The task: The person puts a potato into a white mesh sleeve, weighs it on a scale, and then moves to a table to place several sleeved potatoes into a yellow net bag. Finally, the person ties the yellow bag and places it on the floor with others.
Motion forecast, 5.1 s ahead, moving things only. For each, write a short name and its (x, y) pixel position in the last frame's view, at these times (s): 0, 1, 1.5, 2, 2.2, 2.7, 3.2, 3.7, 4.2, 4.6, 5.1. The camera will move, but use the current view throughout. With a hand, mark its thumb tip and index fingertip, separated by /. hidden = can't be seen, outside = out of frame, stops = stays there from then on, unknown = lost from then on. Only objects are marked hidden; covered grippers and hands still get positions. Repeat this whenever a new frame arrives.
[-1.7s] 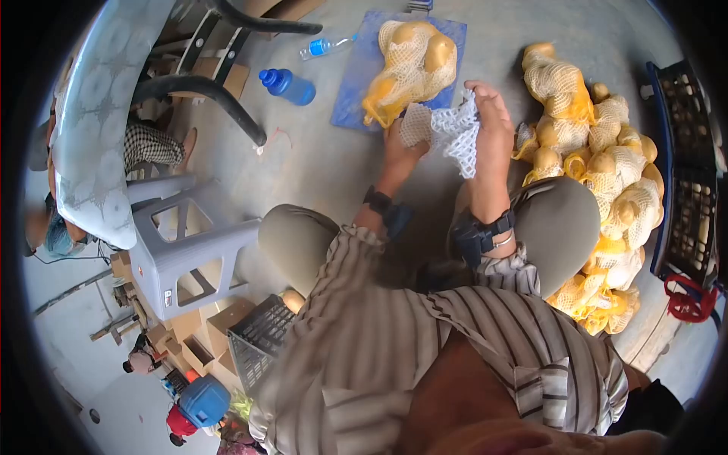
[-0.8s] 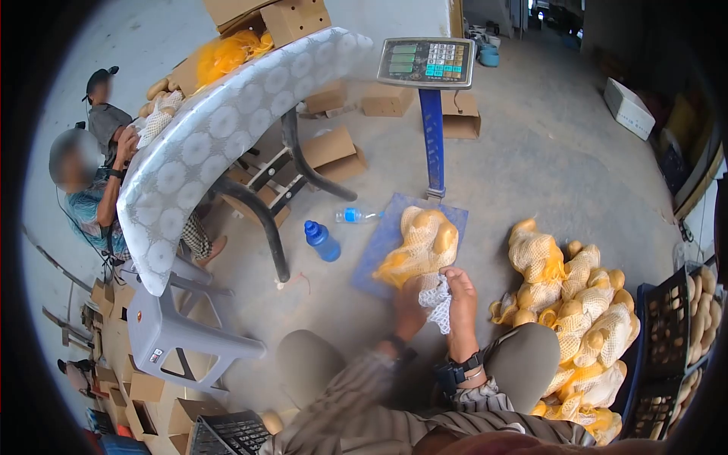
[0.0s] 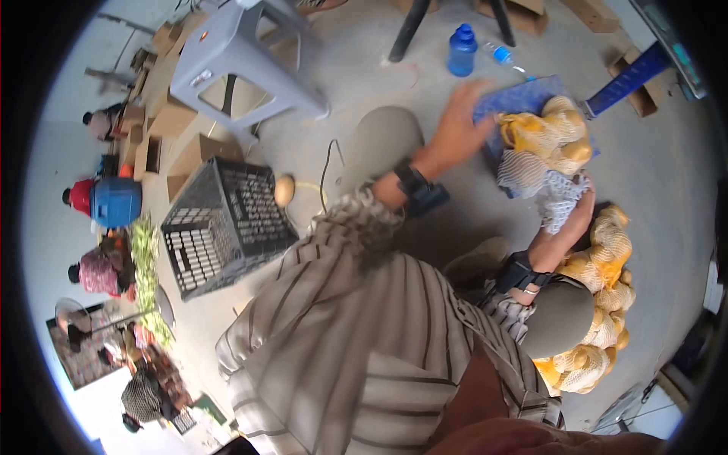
oval yellow potato: (284, 190) (292, 179) (277, 147) (489, 169) (517, 208) (519, 211) (509, 163) (507, 169) (507, 179) (504, 193) (503, 199)
white foam mesh sleeve: (562, 198) (521, 209) (525, 191) (532, 195) (542, 185) (540, 186) (525, 159) (509, 142) (518, 176) (526, 186) (526, 198)
left hand: (491, 120)/(489, 85) (300, 180)/(280, 176) (287, 148)/(273, 141) (449, 171)/(474, 147) (498, 207)/(517, 200) (506, 217)/(516, 202) (480, 155)/(504, 161) (482, 163)/(503, 162) (480, 169)/(503, 165) (475, 177)/(503, 170) (476, 185)/(496, 187)
right hand: (585, 187)/(582, 172) (548, 187)/(542, 176) (542, 188)/(551, 174) (555, 194)/(556, 179) (558, 199)/(558, 185) (555, 198)/(555, 185) (559, 196)/(574, 190) (502, 195)/(516, 173) (519, 192)/(520, 183) (543, 193)/(544, 186) (539, 191)/(539, 183)

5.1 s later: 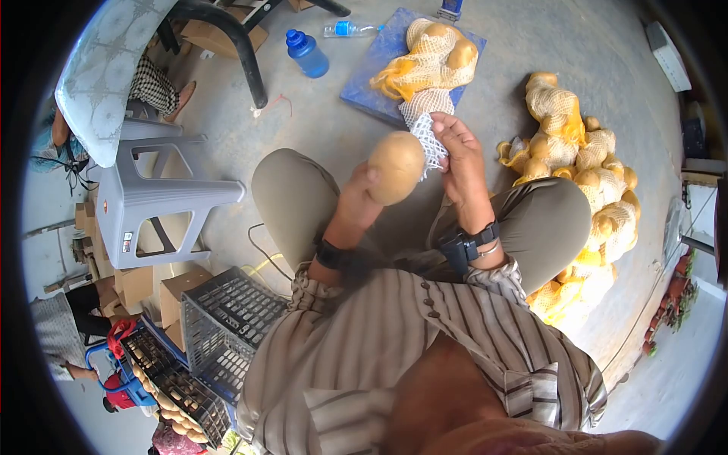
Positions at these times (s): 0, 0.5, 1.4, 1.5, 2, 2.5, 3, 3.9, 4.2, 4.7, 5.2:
oval yellow potato: (395, 167) (351, 142) (423, 166) (415, 166) (401, 134) (395, 138) (390, 148) (412, 126) (405, 130) (399, 139) (281, 91)
white foam mesh sleeve: (429, 141) (398, 136) (441, 116) (434, 116) (403, 124) (395, 135) (390, 148) (411, 126) (405, 130) (406, 139) (292, 96)
left hand: (372, 170)/(397, 153) (319, 145)/(353, 120) (417, 173)/(419, 153) (404, 162)/(406, 146) (354, 134)/(387, 119) (360, 145)/(373, 128) (360, 149)/(372, 132) (401, 141)/(382, 112) (412, 154)/(394, 119) (407, 158)/(393, 127) (296, 103)/(278, 82)
right hand: (436, 126)/(431, 117) (409, 140)/(413, 130) (443, 136)/(438, 139) (427, 155)/(424, 149) (407, 165)/(405, 163) (406, 151)/(417, 114) (390, 180)/(401, 117) (402, 153)/(417, 117) (404, 157)/(418, 116) (443, 126)/(449, 104) (433, 130)/(427, 123)

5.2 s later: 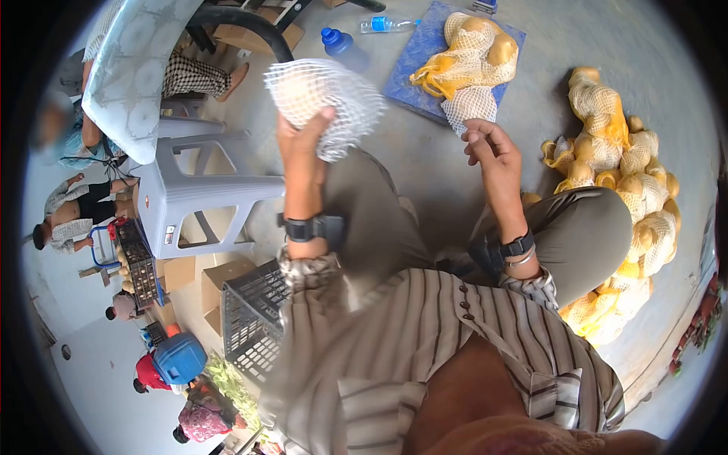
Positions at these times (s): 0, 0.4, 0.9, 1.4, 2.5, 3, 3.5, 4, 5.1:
large potato in white foam mesh: (471, 107) (471, 107) (471, 107) (471, 107) (483, 101) (477, 101) (494, 96) (511, 124) (503, 114)
oval yellow potato: (312, 100) (323, 134) (347, 134) stops
white foam mesh sleeve: (323, 105) (326, 135) (348, 134) (342, 135) stops
left hand: (330, 108)/(311, 86) (330, 133)/(322, 129) (354, 142)/(336, 136) (328, 117)/(308, 106) (478, 130)/(475, 106) (473, 109)/(476, 108) (485, 98)/(492, 91) (485, 107)/(484, 98) (438, 48)/(440, 45)
right hand: (472, 134)/(466, 126) (470, 135)/(464, 128) (454, 140)/(448, 127) (446, 138)/(439, 132) (499, 131)/(491, 127) (503, 126)/(496, 116) (490, 127)/(524, 99) (530, 126)/(514, 108) (529, 118)/(505, 108)

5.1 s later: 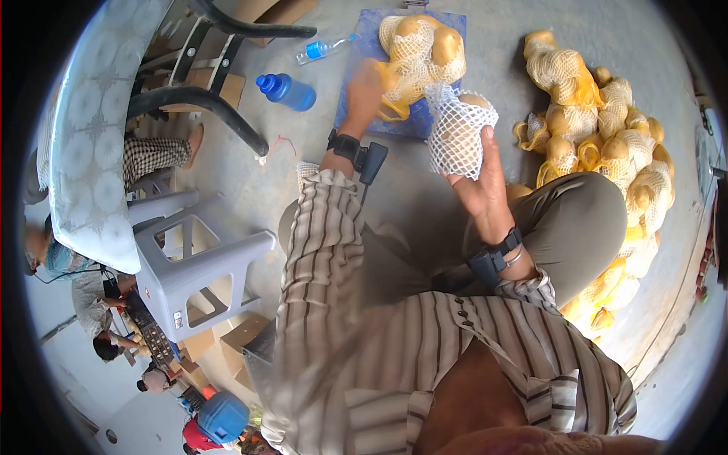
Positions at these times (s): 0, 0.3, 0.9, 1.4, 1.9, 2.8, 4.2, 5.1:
large potato in white foam mesh: (460, 132) (438, 147) (419, 116) (429, 113) (409, 106) (404, 110) (405, 136) (414, 108)
yellow net bag of sleeved potatoes: (417, 59) (422, 59) (416, 61) (424, 62) (420, 66) (417, 69) (409, 76) (416, 77)
left hand: (375, 68)/(376, 63) (396, 63)/(394, 66) (404, 73)/(408, 77) (433, 107)/(434, 96) (387, 73)/(388, 66) (377, 81)/(379, 74) (415, 117)/(421, 101) (394, 111)/(392, 117)
right hand: (490, 127)/(461, 119) (454, 141)/(439, 126) (413, 113)/(428, 89) (425, 93)/(454, 80) (447, 97)/(451, 99) (438, 124)/(439, 125) (414, 115)/(406, 103) (453, 92)/(442, 87)

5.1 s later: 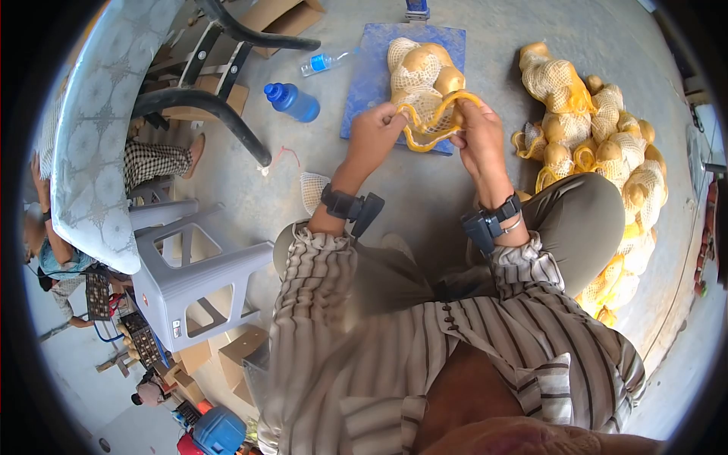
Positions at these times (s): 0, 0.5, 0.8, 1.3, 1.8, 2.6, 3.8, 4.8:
large potato in white foam mesh: (427, 113) (422, 101) (422, 98) hidden hidden hidden hidden hidden
yellow net bag of sleeved potatoes: (427, 85) (426, 81) (426, 80) (434, 83) (522, 134) (667, 358) hidden hidden
left hand: (405, 117)/(403, 124) (419, 116)/(417, 118) (410, 105)/(414, 107) (401, 110)/(415, 120) (451, 131)/(454, 123) (671, 295)/(658, 296) (659, 173)/(659, 169) (379, 178)/(396, 156)
right hand: (461, 99)/(451, 94) (420, 133)/(410, 118) (424, 117)/(415, 114) (444, 102)/(431, 100) (550, 125)/(528, 132) (695, 335)/(689, 333) (683, 296)/(681, 282) (496, 149)/(481, 149)

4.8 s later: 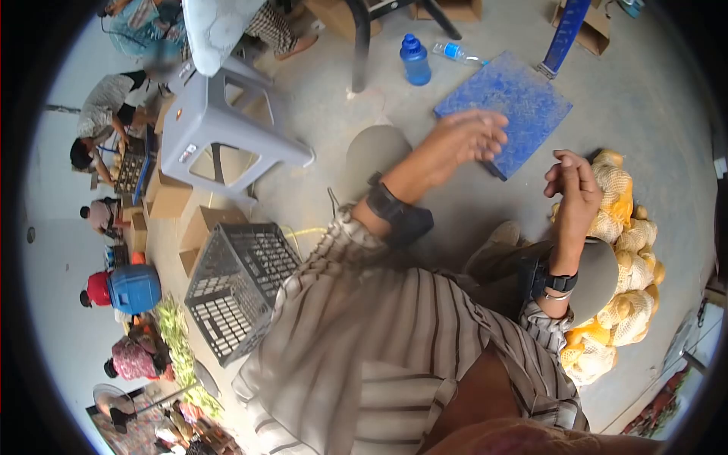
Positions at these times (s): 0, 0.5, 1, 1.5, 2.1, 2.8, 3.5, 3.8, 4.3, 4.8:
oval yellow potato: (383, 139) (383, 139) (383, 139) (390, 131) (402, 115) (529, 110) (529, 152) (524, 148) (523, 145) (504, 129)
white foam mesh sleeve: (383, 139) (383, 139) (383, 139) (391, 129) (404, 114) (533, 113) (528, 154) (524, 148) (523, 144) (503, 127)
left hand: (489, 122)/(502, 122) (322, 113)/(335, 107) (376, 134)/(362, 128) (396, 142)/(377, 127) (401, 110)/(407, 118) (530, 112)/(531, 97) (523, 175)/(527, 142) (521, 163)/(518, 140) (520, 153)/(517, 137) (515, 151)/(494, 131)
right hand: (565, 159)/(554, 155) (572, 162)/(562, 158) (573, 165)/(565, 159) (555, 152)/(549, 149) (561, 154)/(553, 153) (560, 157)/(568, 142) (522, 158)/(529, 148) (518, 147)/(523, 147) (517, 138)/(519, 145) (508, 130)/(503, 128)

